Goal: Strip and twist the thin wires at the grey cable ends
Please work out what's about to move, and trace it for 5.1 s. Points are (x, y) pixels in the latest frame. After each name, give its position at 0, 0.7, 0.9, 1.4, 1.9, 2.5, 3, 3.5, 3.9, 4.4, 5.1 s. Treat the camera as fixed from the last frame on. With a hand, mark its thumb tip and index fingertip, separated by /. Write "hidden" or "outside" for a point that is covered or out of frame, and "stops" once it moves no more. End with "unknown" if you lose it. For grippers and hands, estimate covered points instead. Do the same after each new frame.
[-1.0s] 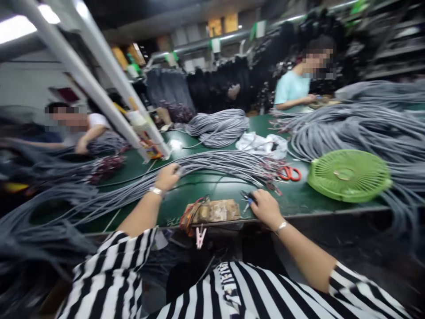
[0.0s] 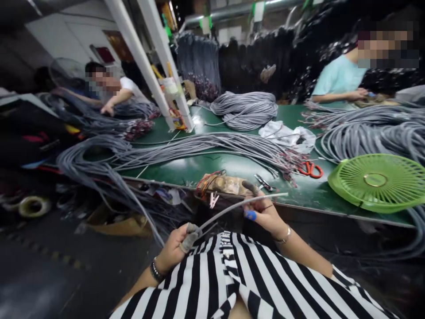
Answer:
grey cable: (222, 214) (200, 230) (207, 226) (217, 223) (217, 223) (219, 227) (220, 227) (221, 228) (219, 222) (227, 226) (226, 230)
left hand: (195, 233)/(198, 237) (198, 234)/(202, 231) (202, 230)/(208, 227) (215, 229)/(219, 226) (215, 228)/(219, 226) (217, 232)/(222, 227) (220, 232)/(222, 229) (219, 236)/(220, 238) (218, 226)/(218, 233) (218, 231)/(224, 227) (219, 236)/(220, 238)
right hand: (247, 208)/(243, 197) (216, 226)/(218, 232) (230, 227)/(234, 223) (240, 216)/(244, 214) (239, 215)/(244, 214) (234, 222)/(235, 225) (235, 226)/(233, 227) (237, 221)/(238, 223) (247, 212)/(245, 211) (252, 221)/(252, 219) (243, 224)/(247, 228)

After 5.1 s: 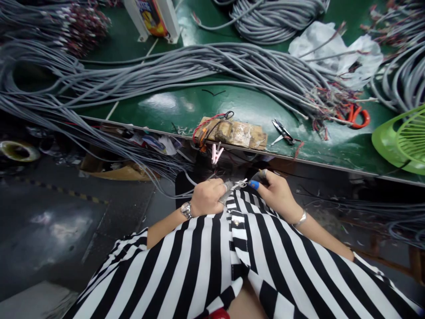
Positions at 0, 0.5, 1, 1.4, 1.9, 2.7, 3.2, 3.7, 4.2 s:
grey cable: (231, 187) (232, 190) (229, 184) (226, 185) (228, 188) (230, 190) (233, 197) (229, 186) (228, 189)
left hand: (223, 194)/(224, 194) (225, 197)/(224, 198) (227, 188)/(227, 183) (223, 187)/(222, 191) (227, 187)/(223, 195) (230, 195)/(232, 194) (234, 200)/(235, 200) (231, 190)/(230, 191) (228, 191)/(228, 186)
right hand: (253, 182)/(257, 185) (251, 184)/(253, 186) (261, 176)/(264, 176) (256, 179)/(259, 178) (244, 182)/(248, 184) (244, 177)/(246, 179) (261, 163)/(262, 165) (257, 181)/(259, 181) (246, 186)/(251, 187)

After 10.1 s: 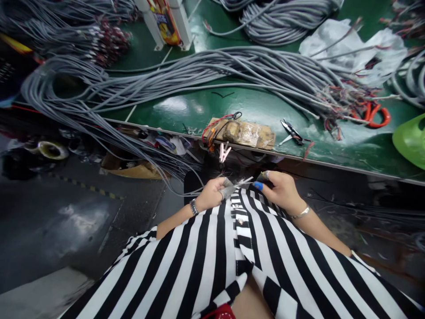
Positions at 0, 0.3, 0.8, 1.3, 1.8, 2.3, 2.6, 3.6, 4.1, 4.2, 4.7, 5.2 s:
left hand: (238, 190)/(233, 191) (239, 193)/(234, 193) (236, 191)/(231, 191) (238, 193)/(232, 191) (238, 193)/(232, 191) (232, 184)/(228, 193) (233, 190)/(234, 189) (221, 191)/(224, 192) (220, 192)/(226, 191) (220, 192)/(226, 190) (224, 193)/(226, 192) (224, 193)/(223, 194)
right hand: (256, 183)/(264, 186) (251, 182)/(255, 185) (265, 185)/(270, 185) (254, 185)/(259, 187) (247, 177)/(252, 181) (262, 173)/(261, 172) (255, 184)/(253, 185) (250, 181)/(258, 183) (250, 181)/(258, 184) (249, 180)/(257, 186) (248, 179)/(251, 188) (251, 182)/(252, 190)

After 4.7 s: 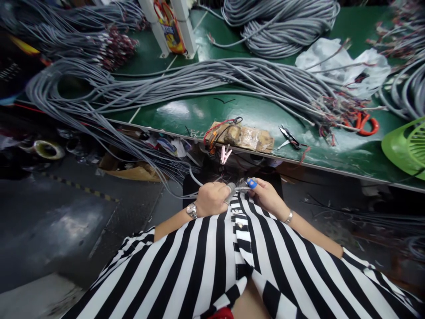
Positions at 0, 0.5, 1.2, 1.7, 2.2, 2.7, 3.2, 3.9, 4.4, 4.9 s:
grey cable: (234, 189) (231, 189) (233, 186) (231, 185) (228, 187) (226, 188) (197, 188) (197, 187) (204, 180) (205, 190)
left hand: (224, 194)/(227, 193) (225, 193)/(223, 195) (223, 194)/(229, 187) (228, 192)/(233, 183) (226, 194)/(230, 185) (228, 194)/(230, 187) (194, 193)/(199, 191) (203, 188)/(201, 179) (203, 182)/(199, 177) (181, 188)/(183, 200)
right hand: (248, 180)/(251, 189) (251, 183)/(252, 191) (252, 184)/(248, 176) (247, 179)/(246, 180) (243, 177)/(244, 179) (239, 178)/(240, 180) (227, 186)/(228, 187) (203, 192)/(206, 177) (206, 184)/(211, 175) (218, 182)/(221, 177)

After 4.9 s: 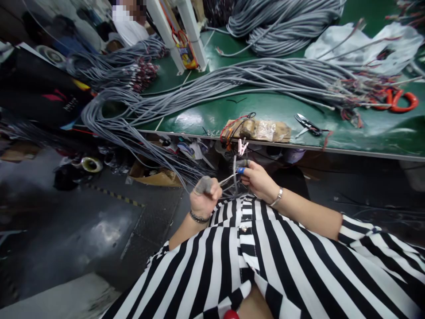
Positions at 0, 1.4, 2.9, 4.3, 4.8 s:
grey cable: (226, 181) (213, 189) (208, 174) (225, 187) (226, 187)
left hand: (204, 178)/(206, 191) (209, 188)/(216, 198) (210, 173)/(213, 172) (224, 189)/(224, 183) (225, 190)/(224, 183)
right hand: (237, 173)/(240, 169) (225, 187)/(224, 191) (233, 205)/(237, 208) (242, 183)/(249, 184) (242, 184)/(248, 185)

